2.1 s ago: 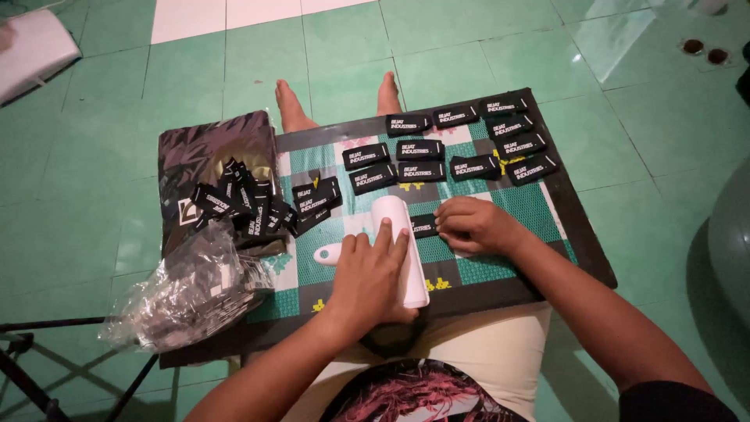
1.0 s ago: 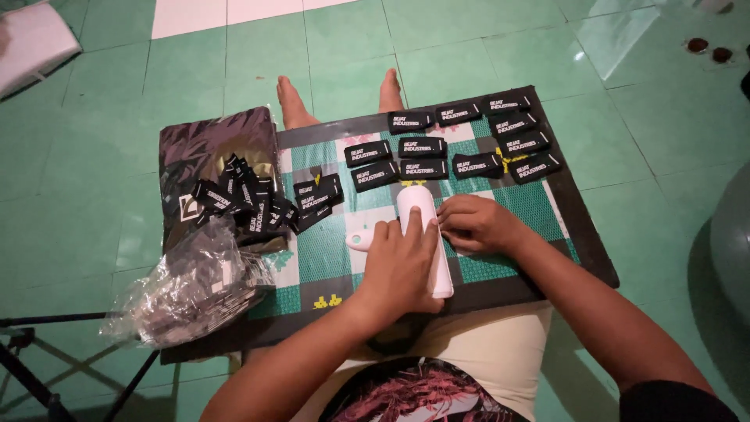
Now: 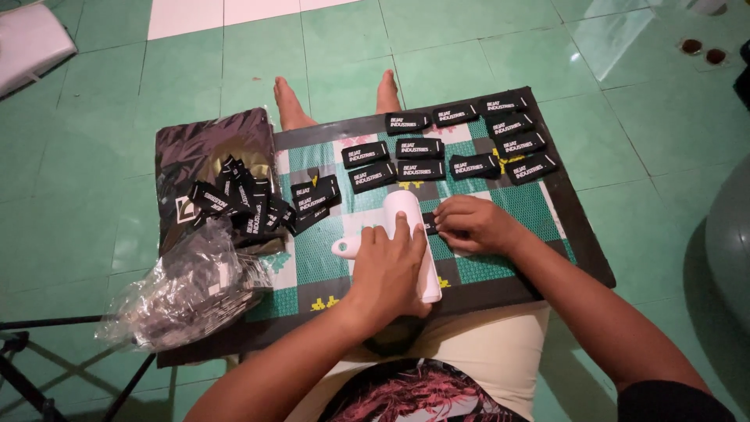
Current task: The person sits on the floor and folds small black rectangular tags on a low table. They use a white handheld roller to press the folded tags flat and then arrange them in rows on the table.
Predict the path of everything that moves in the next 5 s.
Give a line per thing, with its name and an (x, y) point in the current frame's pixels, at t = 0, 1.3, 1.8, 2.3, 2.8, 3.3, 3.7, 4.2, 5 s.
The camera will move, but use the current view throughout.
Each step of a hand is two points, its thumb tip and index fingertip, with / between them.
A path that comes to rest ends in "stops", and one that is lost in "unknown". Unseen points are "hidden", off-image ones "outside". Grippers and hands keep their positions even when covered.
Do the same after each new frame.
white handheld roller: (409, 246) (364, 254) (355, 256) stops
left hand: (424, 308)/(420, 228) (384, 315)/(372, 232) (382, 294)/(349, 231) (404, 242)/(400, 230) (396, 242)/(396, 233) (398, 240)/(397, 232) (399, 240)/(398, 231) (399, 240)/(402, 226) (405, 229)/(404, 231)

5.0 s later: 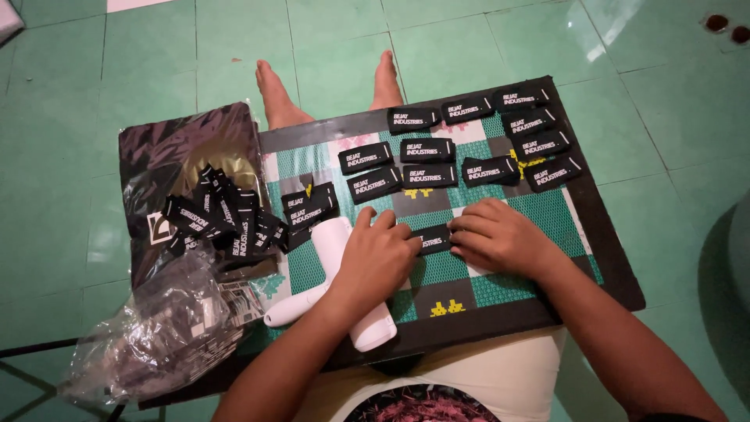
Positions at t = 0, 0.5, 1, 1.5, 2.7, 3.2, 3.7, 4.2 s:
stack of black tags: (432, 239) (433, 237) (434, 240) (432, 243) (452, 217) (485, 122) (477, 129) (472, 131)
left hand: (413, 247)/(412, 249) (411, 244)/(413, 247) (411, 243)/(412, 249) (413, 244)/(412, 250) (458, 252)/(443, 174) (470, 121)/(473, 111) (461, 129)/(454, 118) (457, 151)/(451, 135)
right hand: (452, 246)/(453, 238) (452, 237)/(450, 217) (446, 243)/(452, 225) (443, 247)/(451, 232) (475, 211)/(475, 185) (510, 119)/(518, 101) (498, 125)/(504, 117) (494, 126)/(498, 118)

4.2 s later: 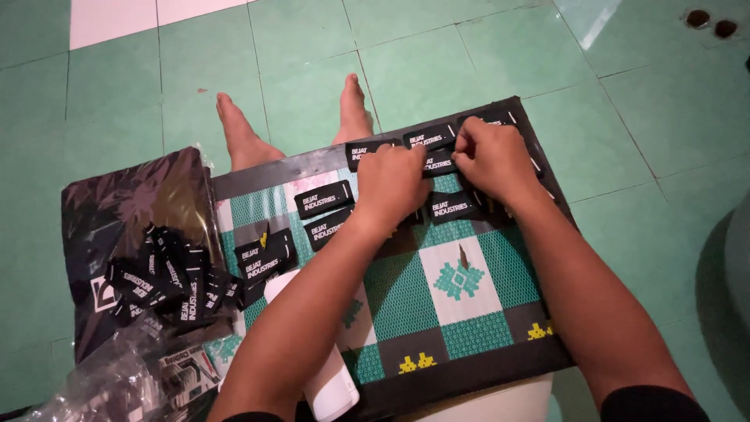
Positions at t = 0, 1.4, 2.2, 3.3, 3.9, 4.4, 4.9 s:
left hand: (423, 186)/(415, 169) (414, 180)/(416, 177) (416, 183)/(415, 174) (428, 188)/(424, 175) (418, 175)/(424, 177) (429, 182)/(424, 175) (433, 126)/(425, 123)
right hand: (460, 156)/(464, 147) (462, 165)/(466, 155) (466, 174)/(466, 164) (455, 173)/(455, 168) (459, 173)/(462, 169) (463, 169)/(464, 162) (452, 214)/(456, 180)

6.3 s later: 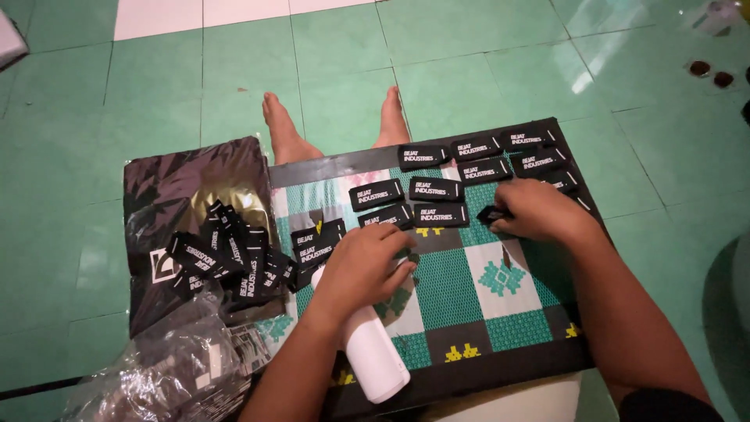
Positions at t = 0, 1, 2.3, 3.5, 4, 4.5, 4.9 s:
stack of black tags: (497, 215) (428, 266) (404, 271) (399, 275) (399, 276) (408, 273) (428, 275)
single black tag: hidden hidden hidden (216, 256) (178, 271) hidden hidden
left hand: (412, 266)/(412, 249) (406, 275)/(401, 266) (187, 270)/(185, 248) (185, 259)/(185, 256) (137, 271)/(164, 263) (342, 322)/(338, 298) (383, 289)/(387, 278)
right hand: (497, 229)/(503, 209) (445, 280)/(439, 248) (412, 288)/(412, 275) (409, 292)/(405, 280) (410, 293)/(404, 277) (420, 291)/(415, 276) (445, 282)/(437, 267)

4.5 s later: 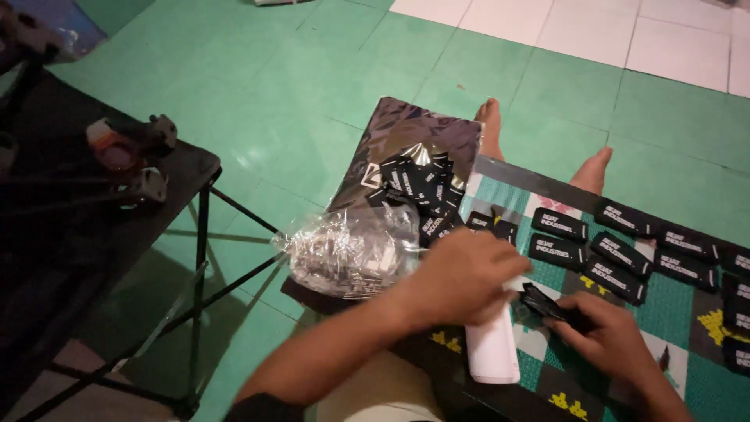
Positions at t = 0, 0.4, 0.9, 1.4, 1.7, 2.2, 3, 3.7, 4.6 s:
stack of black tags: (548, 306) (571, 319) (580, 325) (571, 321) (573, 320) (568, 319) (540, 304) (542, 311) (571, 336)
left hand: (515, 293)/(527, 272) (531, 299)/(541, 293) (552, 318)/(553, 307) (551, 322)/(558, 303) (543, 316)/(546, 306) (551, 320)/(549, 304) (404, 208)/(427, 182) (402, 207)/(412, 198) (544, 349)/(553, 307)
right hand: (553, 328)/(554, 312) (577, 338)/(574, 321) (585, 342)/(587, 326) (581, 337)/(591, 326) (589, 339)/(593, 325) (580, 337)/(585, 324) (544, 324)/(542, 320) (542, 327)/(541, 324) (589, 352)/(587, 335)

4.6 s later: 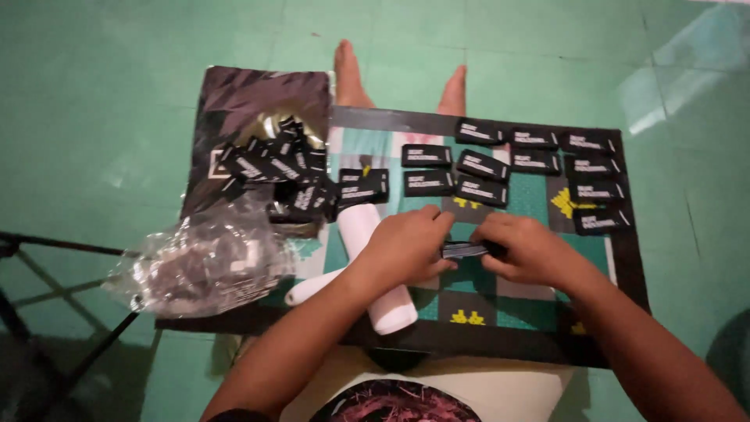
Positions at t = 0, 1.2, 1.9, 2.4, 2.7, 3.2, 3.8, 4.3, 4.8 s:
stack of black tags: (465, 250) (477, 242) (477, 243) (479, 242) (478, 245) (485, 242) stops
left hand: (446, 270)/(444, 228) (465, 250)/(462, 233) (460, 252)/(454, 237) (455, 248)/(455, 240) (461, 257)/(461, 231) (471, 244)/(469, 235) (455, 243)/(464, 236) (449, 247)/(464, 236) (469, 253)/(467, 242)
right hand: (483, 259)/(479, 243) (492, 253)/(494, 240) (492, 253)/(492, 239) (497, 253)/(496, 240) (494, 256)/(495, 243) (498, 257)/(497, 241) stops

